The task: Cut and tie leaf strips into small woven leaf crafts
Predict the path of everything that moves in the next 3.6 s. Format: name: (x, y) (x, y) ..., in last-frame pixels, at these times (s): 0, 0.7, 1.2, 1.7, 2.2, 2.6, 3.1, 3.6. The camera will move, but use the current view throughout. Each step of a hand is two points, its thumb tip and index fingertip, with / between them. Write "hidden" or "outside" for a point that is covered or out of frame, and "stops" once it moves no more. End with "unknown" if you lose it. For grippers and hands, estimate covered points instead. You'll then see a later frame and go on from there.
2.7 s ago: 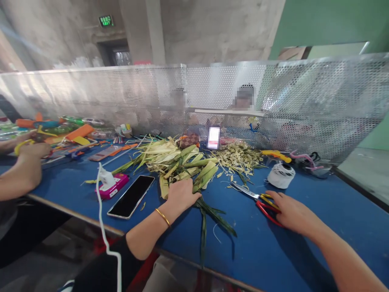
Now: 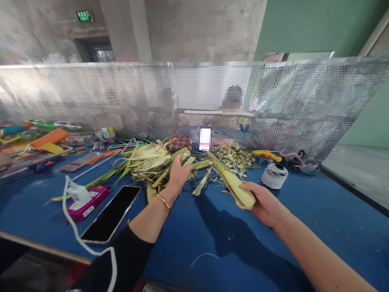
green corn husk bundle: (232, 182) (202, 178) (204, 180) (213, 187) (213, 189) (211, 186) (218, 190) (217, 190)
scissors with red and yellow handles: (259, 204) (259, 204) (245, 192) (241, 195) (239, 195) (241, 191) stops
right hand: (238, 188)/(233, 185) (277, 213)/(261, 200) (239, 196)/(234, 188) (230, 194)/(233, 198) (228, 191)/(234, 200) (236, 186)/(234, 195) (243, 181)/(237, 192) (238, 184)/(236, 193)

